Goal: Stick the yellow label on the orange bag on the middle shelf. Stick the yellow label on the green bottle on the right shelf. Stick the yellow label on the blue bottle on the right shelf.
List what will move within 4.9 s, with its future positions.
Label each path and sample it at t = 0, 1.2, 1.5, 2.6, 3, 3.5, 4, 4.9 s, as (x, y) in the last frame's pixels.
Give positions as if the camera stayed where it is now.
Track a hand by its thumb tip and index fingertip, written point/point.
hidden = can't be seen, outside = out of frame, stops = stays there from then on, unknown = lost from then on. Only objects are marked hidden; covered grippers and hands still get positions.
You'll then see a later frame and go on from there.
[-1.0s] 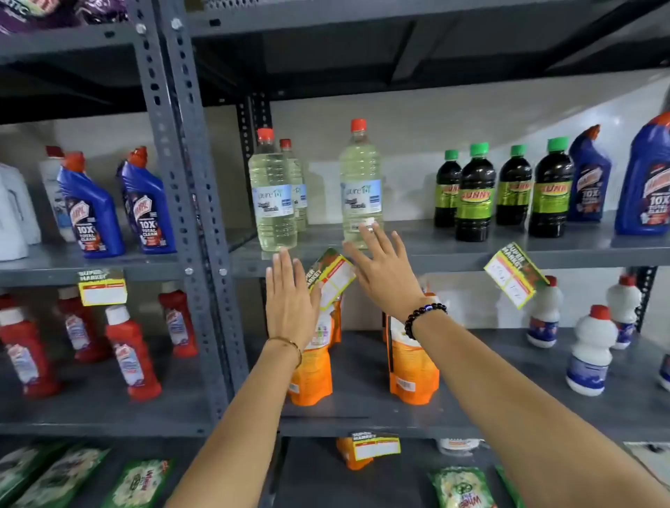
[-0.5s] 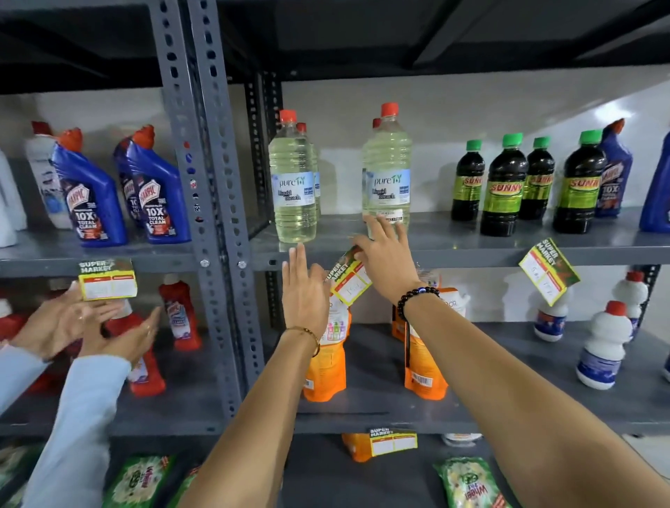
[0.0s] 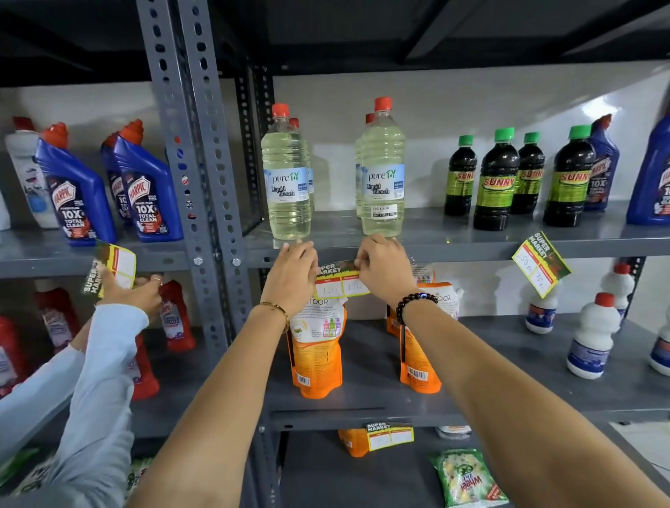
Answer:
yellow supermarket price label: (337, 281) (340, 271) (326, 269) (326, 269) (326, 269) (326, 269) (326, 269) hidden
yellow supermarket price label: (540, 263) (540, 263) (540, 263) (561, 280) (582, 264) (583, 263) (592, 261) (607, 260)
left hand: (313, 265)/(312, 271) (336, 250)/(318, 229) (399, 251)/(391, 222) (539, 248)/(534, 253) (549, 243)/(548, 248) (560, 241)/(541, 231) (564, 245)/(546, 224) outside
right hand: (365, 260)/(364, 263) (350, 247)/(364, 231) (452, 254)/(456, 237) (583, 263)/(574, 263) (605, 244)/(598, 251) (583, 240)/(603, 231) (605, 242)/(611, 218) outside

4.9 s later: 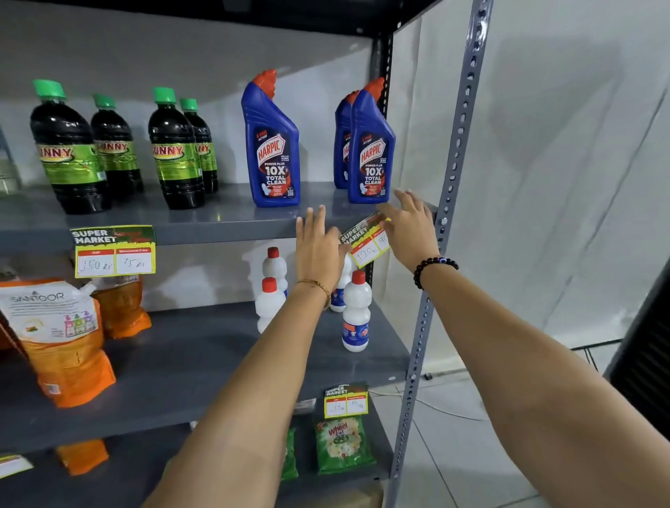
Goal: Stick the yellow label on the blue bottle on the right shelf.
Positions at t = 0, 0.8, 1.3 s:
yellow supermarket price label: (365, 242) (341, 244) (340, 237)
left hand: (344, 241)/(334, 234) (317, 224)/(311, 226) (318, 215)/(307, 206)
right hand: (386, 219)/(382, 204) (369, 228)/(365, 230) (358, 214)/(374, 203)

